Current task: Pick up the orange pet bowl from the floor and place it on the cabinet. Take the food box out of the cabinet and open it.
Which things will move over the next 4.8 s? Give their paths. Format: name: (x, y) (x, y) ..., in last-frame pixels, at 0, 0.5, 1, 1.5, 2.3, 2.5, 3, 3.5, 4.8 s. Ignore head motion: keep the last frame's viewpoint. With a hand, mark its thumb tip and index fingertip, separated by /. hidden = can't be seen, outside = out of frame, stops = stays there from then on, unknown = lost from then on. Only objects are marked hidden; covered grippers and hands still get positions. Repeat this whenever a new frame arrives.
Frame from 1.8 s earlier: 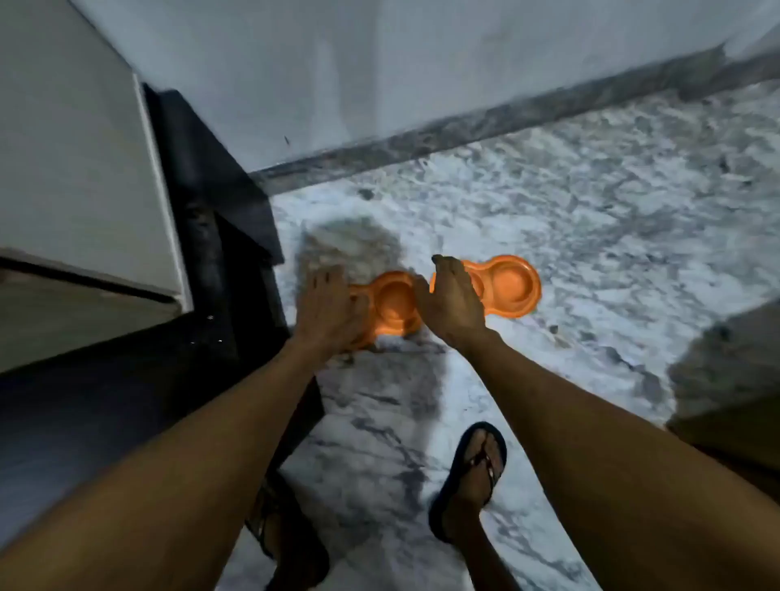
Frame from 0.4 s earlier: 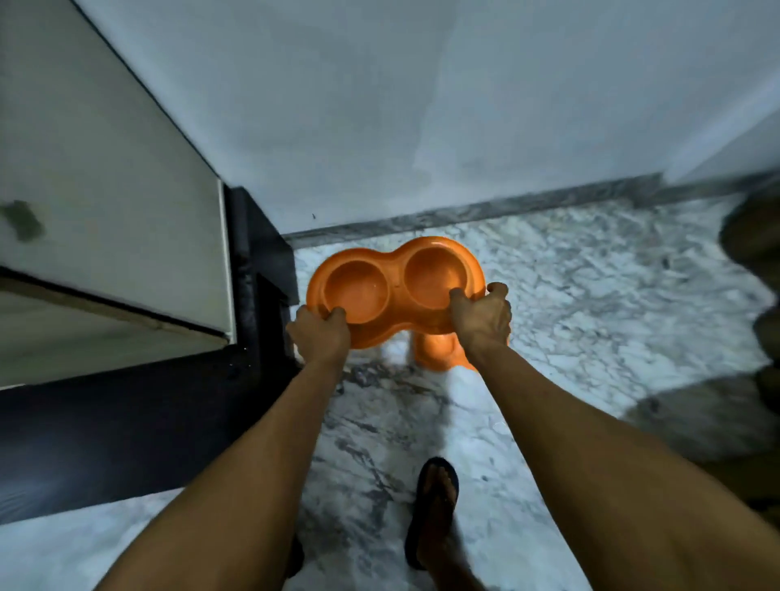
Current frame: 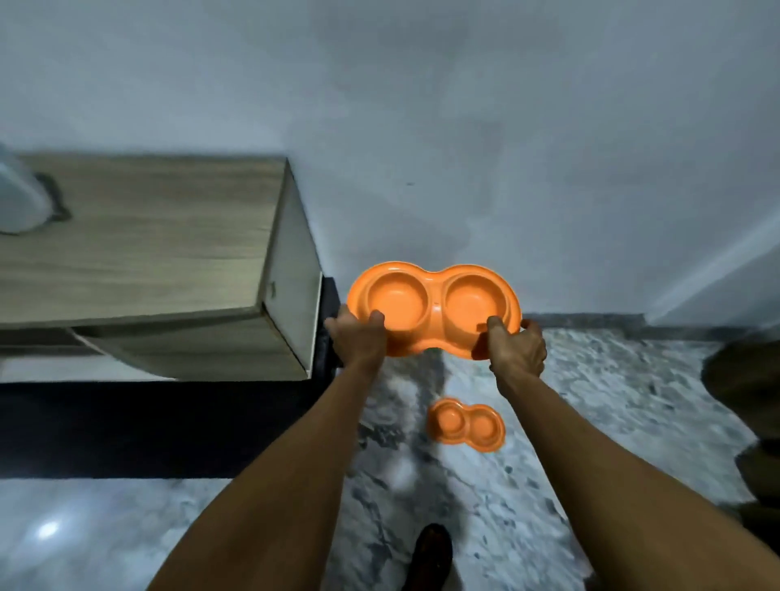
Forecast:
orange double pet bowl: (435, 308) (197, 305) outside outside outside outside outside stops
left hand: (378, 309)/(361, 316) (96, 319)/(81, 319) outside outside outside outside outside outside outside
right hand: (489, 314)/(517, 321) (268, 302)/(333, 300) outside outside outside outside outside outside outside

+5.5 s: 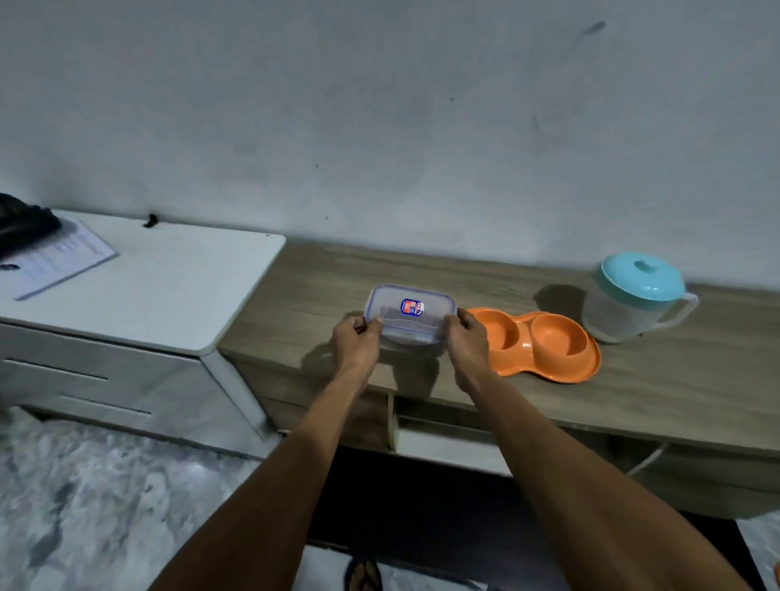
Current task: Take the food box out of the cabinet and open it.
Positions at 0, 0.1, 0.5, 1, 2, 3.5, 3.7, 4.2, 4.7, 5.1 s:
clear plastic food box: (409, 324) (403, 315) (385, 299) (387, 303) (389, 305) (388, 310) (384, 302) (386, 295) stops
food box lid with sticker: (411, 310) (404, 303) (388, 291) (392, 297) (395, 301) (394, 305) (390, 299) (401, 260) (415, 270) (412, 275)
left hand: (381, 320)/(382, 330) (376, 305)/(376, 316) (364, 299)/(360, 307) (349, 266)/(347, 286) (359, 278)/(346, 290) (382, 307)/(372, 307) (378, 300)/(369, 300) (359, 292)/(366, 306) (362, 296)/(366, 302) (363, 298)/(366, 306)
right hand: (451, 325)/(439, 315) (440, 309)/(430, 299) (418, 297)/(414, 290) (434, 279)/(430, 291) (418, 270)/(427, 274) (419, 284)/(430, 300) (419, 294)/(421, 301) (429, 264)/(432, 255) (439, 269)/(437, 269) (438, 262)/(445, 274)

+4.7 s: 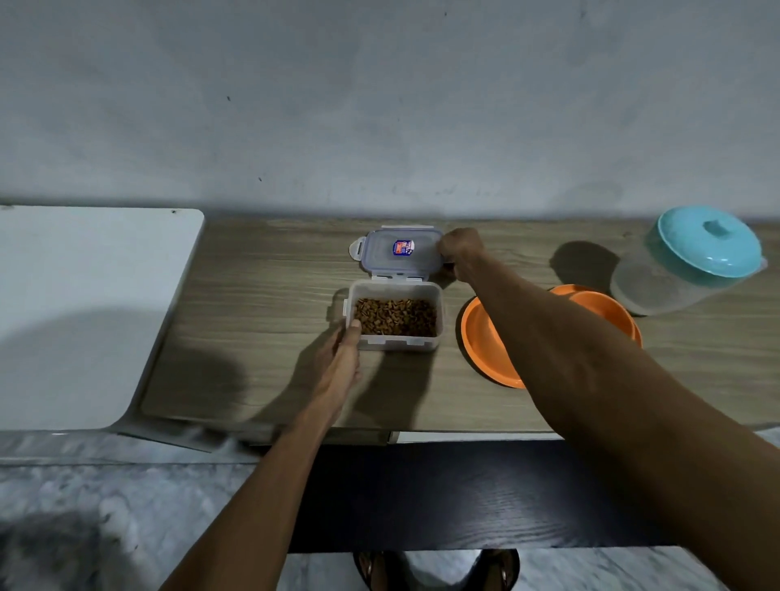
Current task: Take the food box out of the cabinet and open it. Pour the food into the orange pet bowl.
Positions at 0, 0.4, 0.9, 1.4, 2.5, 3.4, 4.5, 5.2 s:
clear plastic food box: (394, 316) (395, 319) (387, 316) (524, 267) (590, 302) (592, 303) (566, 275) (498, 254)
left hand: (352, 323)/(355, 323) (353, 323)/(355, 326) (347, 326)/(361, 340) (450, 340)/(430, 324) (496, 374)/(476, 319) (497, 375)/(476, 322) (505, 384)/(478, 326) (492, 369)/(471, 311)
right hand: (438, 249)/(435, 250) (440, 244)/(448, 255) (422, 298)/(422, 305) (572, 256)/(582, 266) (594, 299)/(642, 289) (599, 304)/(647, 291) (629, 266)/(632, 275) (549, 241)/(545, 248)

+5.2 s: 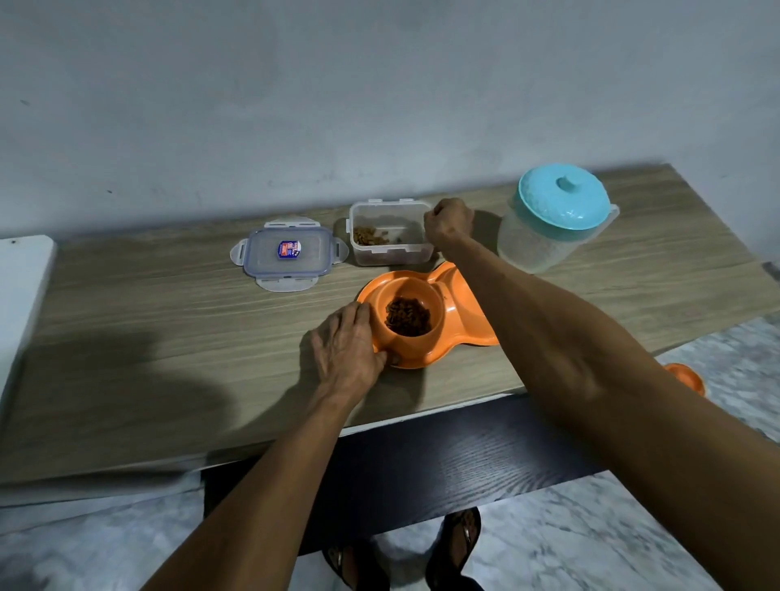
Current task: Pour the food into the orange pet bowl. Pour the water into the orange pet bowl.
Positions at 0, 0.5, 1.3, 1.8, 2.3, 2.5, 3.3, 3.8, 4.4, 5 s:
water pitcher with blue lid: (551, 217) (551, 217) (577, 220) (580, 229) (590, 221) (588, 222) stops
left hand: (391, 352)/(363, 296) (402, 354)/(354, 289) (477, 332)/(448, 278) stops
right hand: (432, 212)/(432, 219) (451, 185)/(449, 197) (613, 196)/(591, 213) (590, 180)/(602, 199) (578, 164)/(605, 183) (572, 163)/(598, 182) (564, 156)/(588, 180) (562, 159)/(593, 177) (558, 155)/(588, 175) (558, 154)/(582, 176)

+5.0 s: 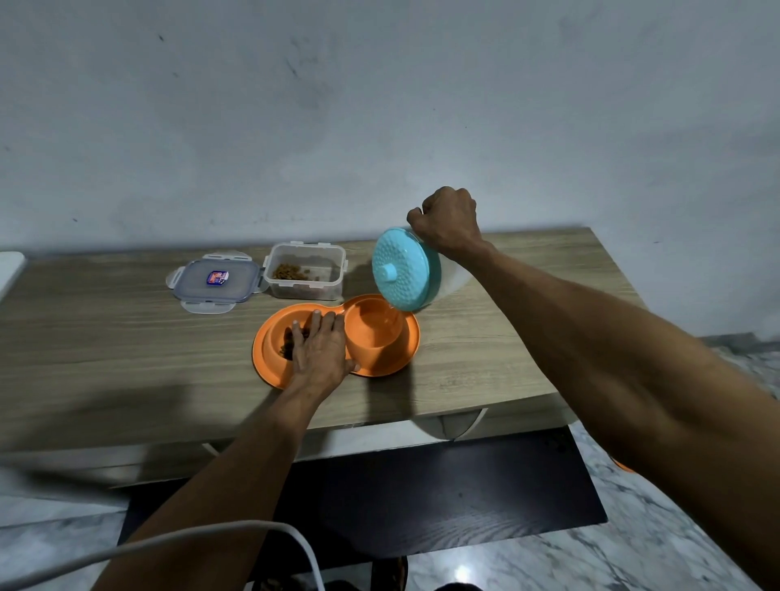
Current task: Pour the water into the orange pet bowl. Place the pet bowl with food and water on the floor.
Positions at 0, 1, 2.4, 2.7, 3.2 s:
water pitcher with blue lid: (419, 267) (417, 269) (444, 256) stops
left hand: (359, 361)/(340, 308) (360, 362)/(341, 310) (361, 360)/(342, 309) (363, 363)/(342, 310) (295, 335)/(253, 343)
right hand: (421, 209)/(436, 227) (419, 210)/(433, 228) (473, 236)/(475, 244) (498, 237)/(485, 254) (415, 306)/(427, 322)

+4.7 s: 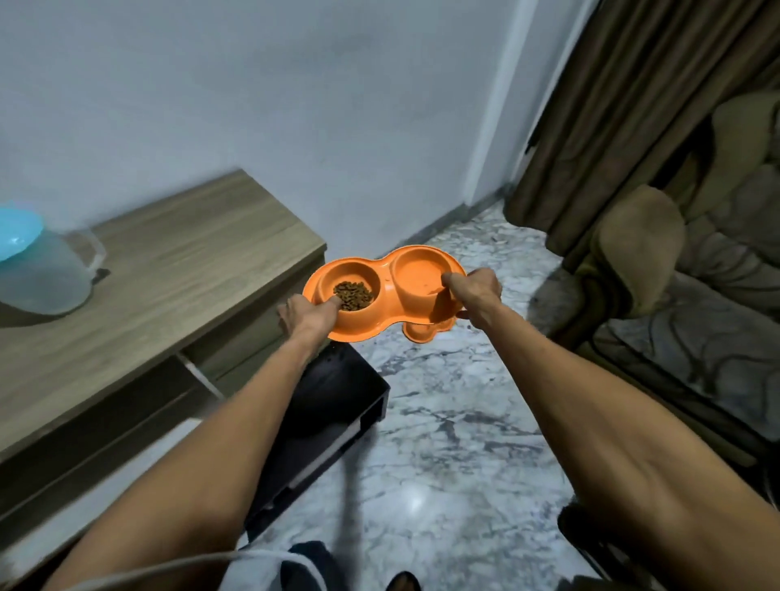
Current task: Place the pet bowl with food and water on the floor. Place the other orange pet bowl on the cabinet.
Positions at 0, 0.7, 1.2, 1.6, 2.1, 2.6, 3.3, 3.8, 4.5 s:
orange double pet bowl: (386, 289) (444, 220) (405, 257) (389, 304) (380, 329) stops
orange double pet bowl: (430, 328) (430, 328) (430, 328) (430, 328) (430, 328) (430, 328) (436, 323) (436, 289) (421, 185)
left hand: (338, 292)/(320, 309) (416, 221)/(399, 237) (385, 263)/(382, 269) (375, 311)/(363, 316) (367, 336)/(354, 343) (367, 340)/(360, 351) (425, 327)/(418, 335) (429, 284)/(421, 298) (411, 185)/(404, 195)
right hand: (442, 278)/(455, 288) (486, 206)/(497, 212) (432, 243)/(440, 245) (409, 291)/(413, 295) (399, 318)/(404, 321) (404, 315)/(408, 317) (454, 310)/(458, 306) (460, 272)/(462, 270) (459, 157)/(461, 154)

